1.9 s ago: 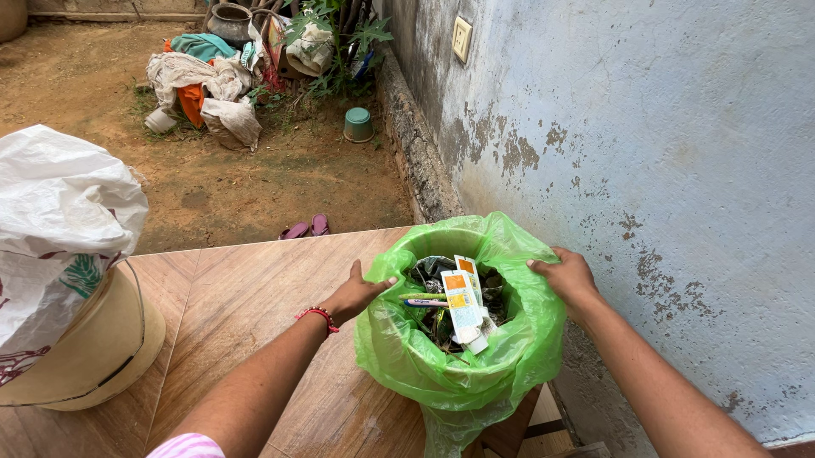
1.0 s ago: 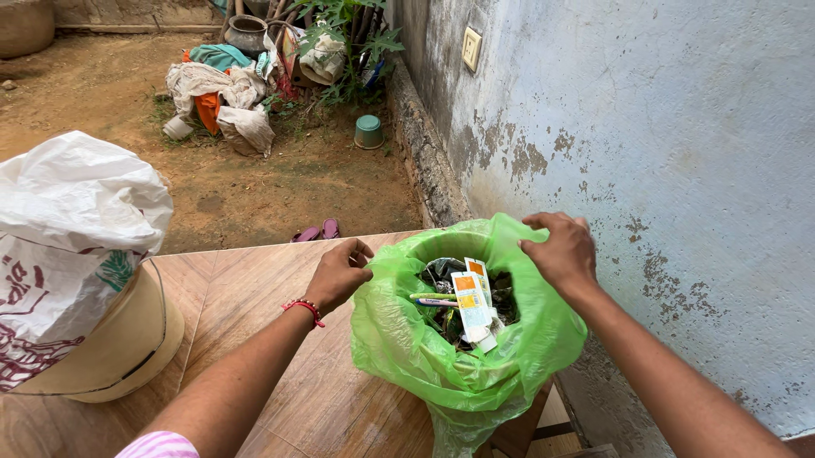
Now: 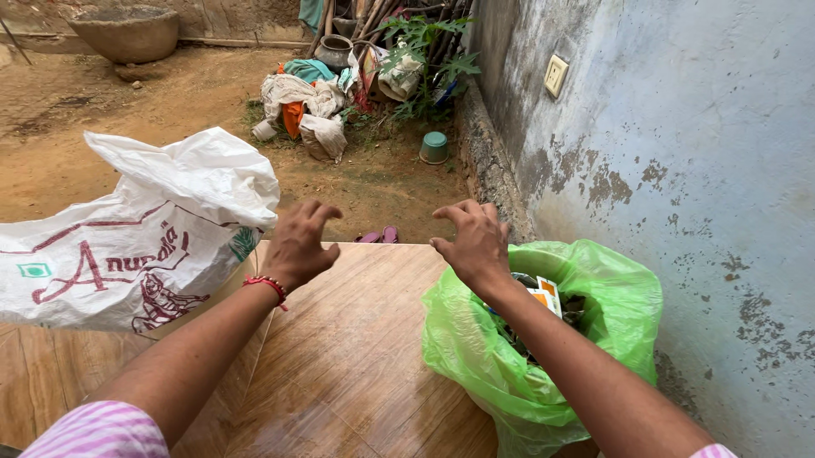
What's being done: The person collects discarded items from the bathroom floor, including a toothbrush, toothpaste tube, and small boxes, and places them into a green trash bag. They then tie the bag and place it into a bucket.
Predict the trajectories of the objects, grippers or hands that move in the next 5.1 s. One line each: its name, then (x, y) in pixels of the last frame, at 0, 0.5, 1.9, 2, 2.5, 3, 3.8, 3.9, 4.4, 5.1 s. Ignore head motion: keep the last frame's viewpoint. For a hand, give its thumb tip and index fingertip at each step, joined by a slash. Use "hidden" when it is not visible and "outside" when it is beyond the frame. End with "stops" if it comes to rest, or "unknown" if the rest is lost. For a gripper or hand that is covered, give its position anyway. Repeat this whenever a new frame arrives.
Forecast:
white printed woven sack: (146, 235) (146, 235) (131, 236) (131, 231) (173, 176) (289, 199) (348, 247) (355, 238) (362, 278) (346, 301)
left hand: (335, 244)/(335, 220) (261, 258)/(255, 221) (198, 262)/(177, 221) (192, 261)/(177, 230) (143, 194)/(125, 180) (230, 181)/(223, 175) (300, 214)/(299, 207) (301, 213)/(305, 209) (288, 276)/(293, 261) (326, 276)/(310, 246)
right hand: (433, 244)/(438, 218) (365, 250)/(375, 202) (285, 272)/(321, 208) (288, 271)/(324, 209) (302, 254)/(340, 193) (353, 232)/(406, 203) (378, 299)/(384, 291) (387, 294)/(387, 283) (377, 336)/(371, 320) (378, 323)/(381, 299)

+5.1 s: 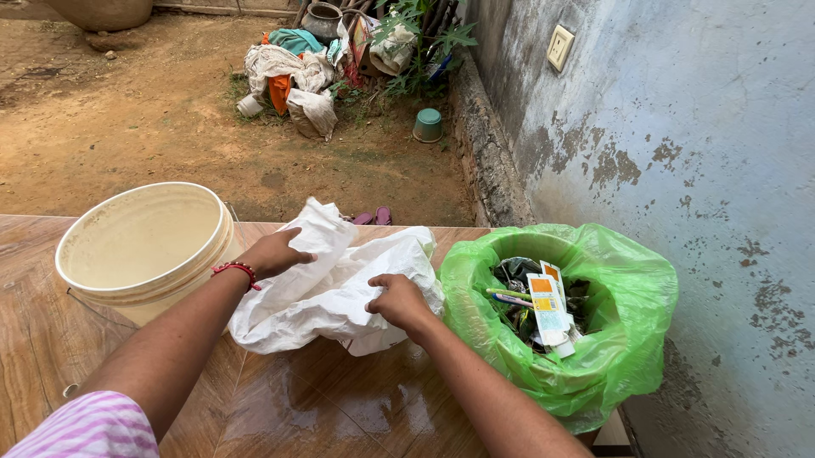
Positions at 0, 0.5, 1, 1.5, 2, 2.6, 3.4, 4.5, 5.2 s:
empty cream plastic bucket: (150, 258) (150, 258) (150, 258) (150, 258) (150, 258) (131, 263) (127, 291) (174, 281) (176, 290)
left hand: (312, 259)/(295, 227) (324, 266)/(308, 229) (358, 256)/(343, 215) (274, 258)/(252, 211) (191, 287)/(167, 237) (188, 270)/(198, 253) (212, 294)/(204, 277) (215, 286)/(229, 284) (225, 300)/(242, 279)
right hand: (368, 310)/(371, 284) (377, 291)/(381, 269) (421, 252)/(424, 231) (389, 261)/(398, 228) (319, 293)/(325, 234) (327, 292)/(337, 241) (335, 278)/(346, 231) (345, 276)/(357, 228) (354, 275)/(363, 224)

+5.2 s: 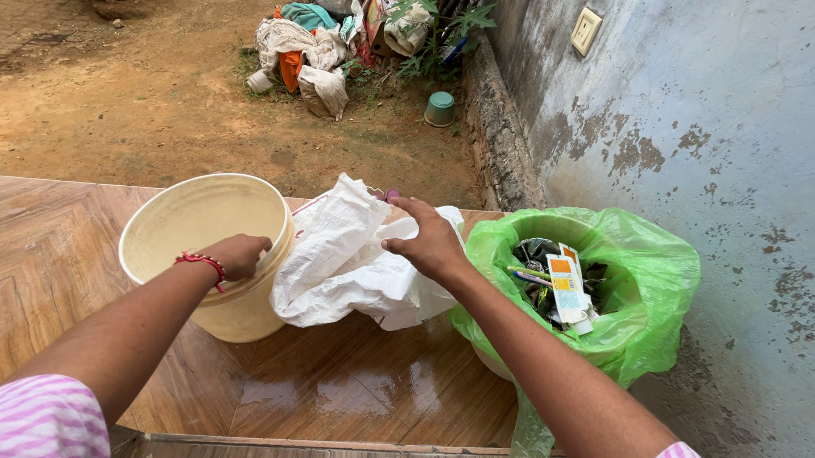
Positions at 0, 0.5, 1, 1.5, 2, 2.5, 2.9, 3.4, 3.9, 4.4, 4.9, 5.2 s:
green plastic trash bag: (579, 303) (579, 303) (579, 303) (579, 303) (571, 314) (572, 319) (570, 315) (568, 318) (566, 316) (570, 312) (573, 319) (561, 317)
left hand: (252, 268)/(267, 249) (246, 271)/(263, 260) (356, 246)/(372, 197) (442, 260)/(471, 214) (466, 256)/(475, 243) (487, 229)/(476, 219) (503, 215)/(470, 207) (518, 248)/(465, 235) (464, 252)/(458, 251) (458, 271)/(449, 254) (463, 285)/(449, 253) (450, 264)/(458, 253)
right hand: (384, 247)/(393, 198) (394, 241)/(402, 198) (488, 242)/(495, 195) (597, 276)/(624, 216) (618, 294)/(680, 240) (623, 262)/(626, 260) (648, 233)/(636, 247) (605, 289)/(618, 295) (638, 281)/(637, 283) (674, 234)/(679, 219) (653, 210)/(639, 232) (623, 284)/(625, 273)

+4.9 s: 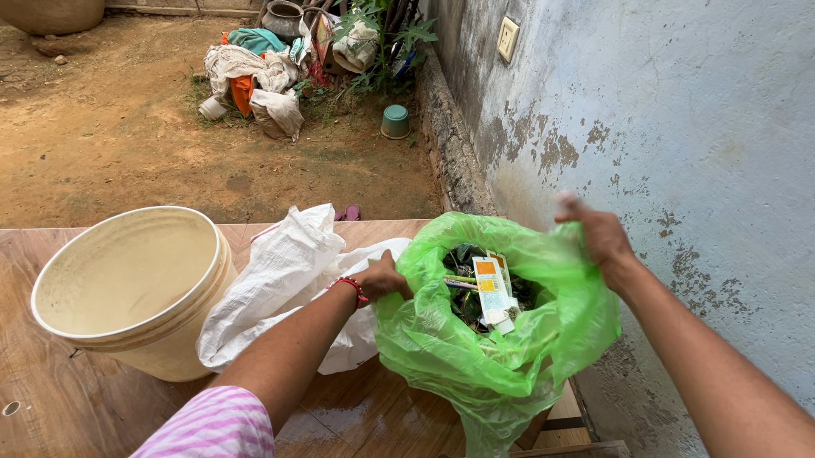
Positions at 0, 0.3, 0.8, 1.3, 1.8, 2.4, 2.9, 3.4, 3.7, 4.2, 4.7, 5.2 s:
green plastic trash bag: (494, 316) (486, 315) (485, 309) (483, 315) (487, 308) (483, 299) (494, 290) (494, 284) (500, 287) (499, 285) (493, 288) (497, 281)
left hand: (408, 294)/(395, 263) (392, 274)/(400, 263) (409, 206)/(404, 212) (417, 254)/(413, 252) (409, 199)/(404, 200) (411, 186)/(413, 206) (412, 135)/(423, 147) (430, 134)/(439, 139) (446, 146)/(454, 156) (458, 223)/(425, 140) (402, 298)/(383, 206) (420, 230)/(425, 199)
right hand: (567, 202)/(559, 224) (554, 275)/(557, 265) (547, 227)/(541, 237) (549, 289)/(574, 234) (564, 263)/(568, 263) (550, 181)/(558, 176) (586, 157)/(580, 168) (604, 134)/(598, 143) (585, 157)/(581, 166) (566, 153)/(574, 179) (620, 143)/(591, 193) (565, 253)/(566, 218)

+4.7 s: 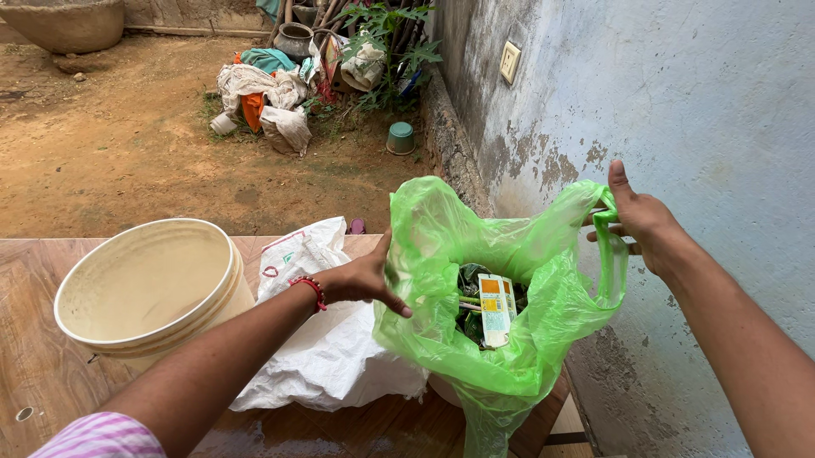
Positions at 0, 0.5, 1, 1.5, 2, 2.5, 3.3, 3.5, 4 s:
green plastic trash bag: (494, 303) (499, 296) (498, 299) (501, 304) (504, 307) (502, 314) (503, 317) (503, 312) (511, 285)
left hand: (407, 311)/(390, 223) (425, 246)/(430, 216) (482, 246)/(487, 192) (511, 233)/(521, 201) (457, 205)/(450, 160) (439, 234)/(452, 165) (502, 220)/(500, 209) (503, 215)/(509, 205) (492, 407)/(542, 355)
right hand: (617, 166)/(591, 213) (566, 270)/(567, 236) (513, 222)/(522, 224) (483, 270)/(496, 195) (523, 231)/(519, 214) (530, 257)/(516, 251) (500, 236)/(501, 201) (508, 225)/(502, 210) (532, 215)/(525, 208)

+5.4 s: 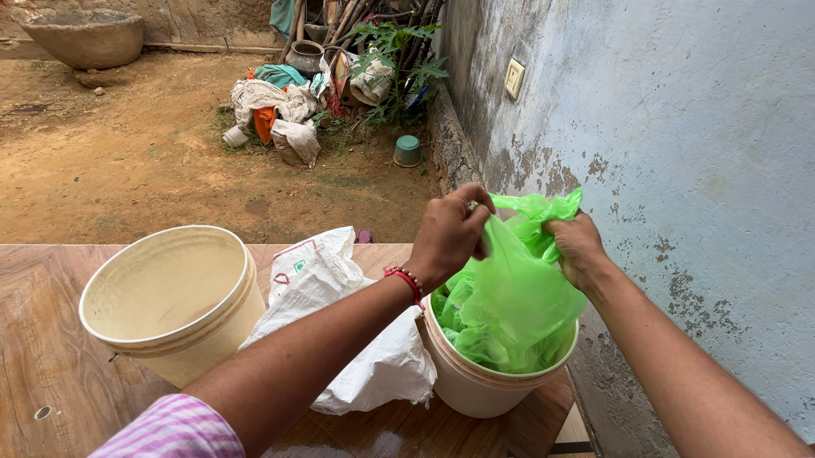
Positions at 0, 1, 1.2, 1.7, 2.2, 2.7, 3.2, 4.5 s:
green plastic trash bag: (512, 286) (506, 288) (504, 288) (513, 280) (518, 279) (507, 274) (494, 273) (512, 276)
left hand: (484, 204)/(491, 213) (498, 184)/(508, 187) (504, 190)/(517, 191) (512, 288)/(464, 198) (530, 292)/(498, 227) (509, 266)/(496, 249) (509, 260)/(492, 257) (481, 299)/(482, 283)
right hand: (540, 221)/(533, 211) (515, 208)/(501, 204) (497, 235)/(500, 221) (527, 229)/(524, 224) (534, 223)/(522, 220) (523, 264)/(532, 230) (480, 306)/(497, 255) (483, 303)/(488, 287)

